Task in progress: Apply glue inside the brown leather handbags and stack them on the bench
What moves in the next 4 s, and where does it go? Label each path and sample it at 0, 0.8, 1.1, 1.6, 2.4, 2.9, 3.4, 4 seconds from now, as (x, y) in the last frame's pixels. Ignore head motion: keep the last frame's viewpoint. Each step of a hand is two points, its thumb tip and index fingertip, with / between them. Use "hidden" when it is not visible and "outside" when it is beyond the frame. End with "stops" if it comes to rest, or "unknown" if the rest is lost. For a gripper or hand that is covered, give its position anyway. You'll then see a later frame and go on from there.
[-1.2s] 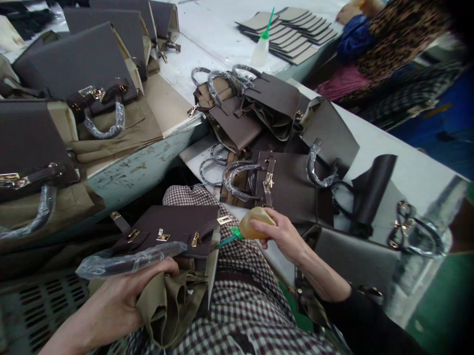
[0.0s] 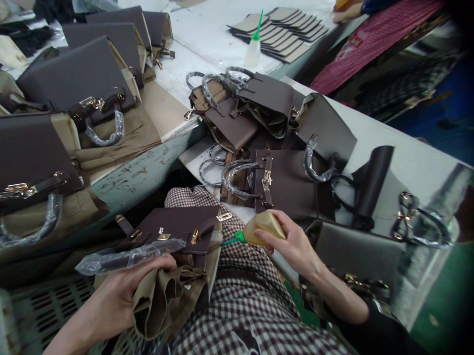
yellow glue bottle with green nozzle: (262, 229) (295, 257) (308, 298) (269, 260) (270, 240) (266, 233) (267, 188) (244, 176)
brown leather handbag with olive lining: (174, 251) (167, 276) (163, 292) (181, 267) (189, 232) (163, 266) (148, 247) (138, 267)
right hand: (256, 230)/(262, 219) (309, 244)/(266, 246) (322, 281)/(266, 281) (280, 240)/(247, 239) (280, 221)/(248, 224) (275, 205)/(234, 222) (283, 161)/(241, 176) (254, 148)/(222, 163)

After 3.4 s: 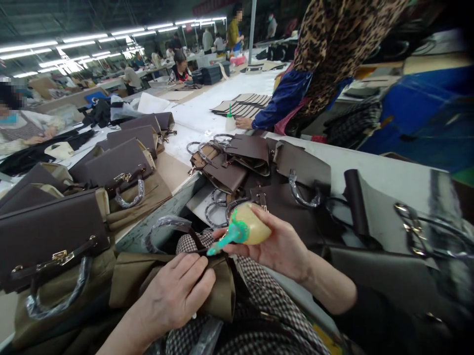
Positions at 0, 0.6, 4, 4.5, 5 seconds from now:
yellow glue bottle with green nozzle: (248, 225) (232, 220) (232, 269) (247, 274) (254, 235)
brown leather handbag with olive lining: (178, 281) (170, 301) hidden (182, 323) (186, 310)
left hand: (202, 283)/(213, 274) (201, 270)/(212, 255) unknown
right hand: (252, 207)/(232, 219) (234, 202)/(218, 214) (234, 282)/(235, 240) (257, 294)/(253, 246) (251, 240)/(251, 219)

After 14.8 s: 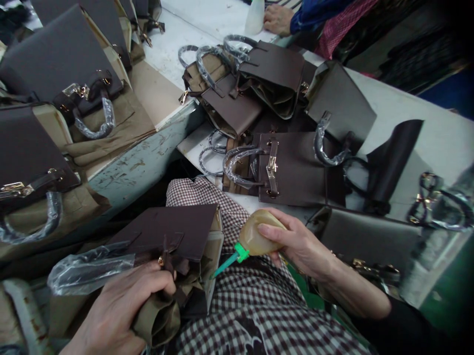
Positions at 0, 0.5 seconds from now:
right hand: (258, 225)/(253, 223) (265, 233)/(259, 226)

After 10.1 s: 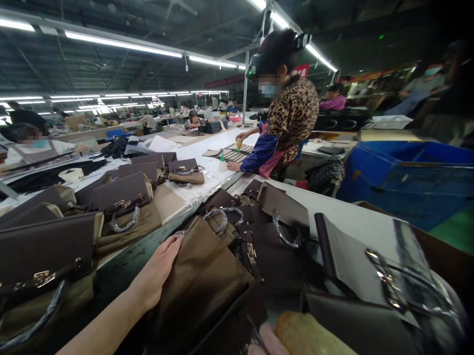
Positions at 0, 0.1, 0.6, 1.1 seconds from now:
brown leather handbag with olive lining: (207, 291) (203, 291) (213, 304) (205, 306)
left hand: (184, 245)/(188, 242) (183, 246)/(185, 245) (183, 291)/(201, 275) (205, 309)/(214, 280)

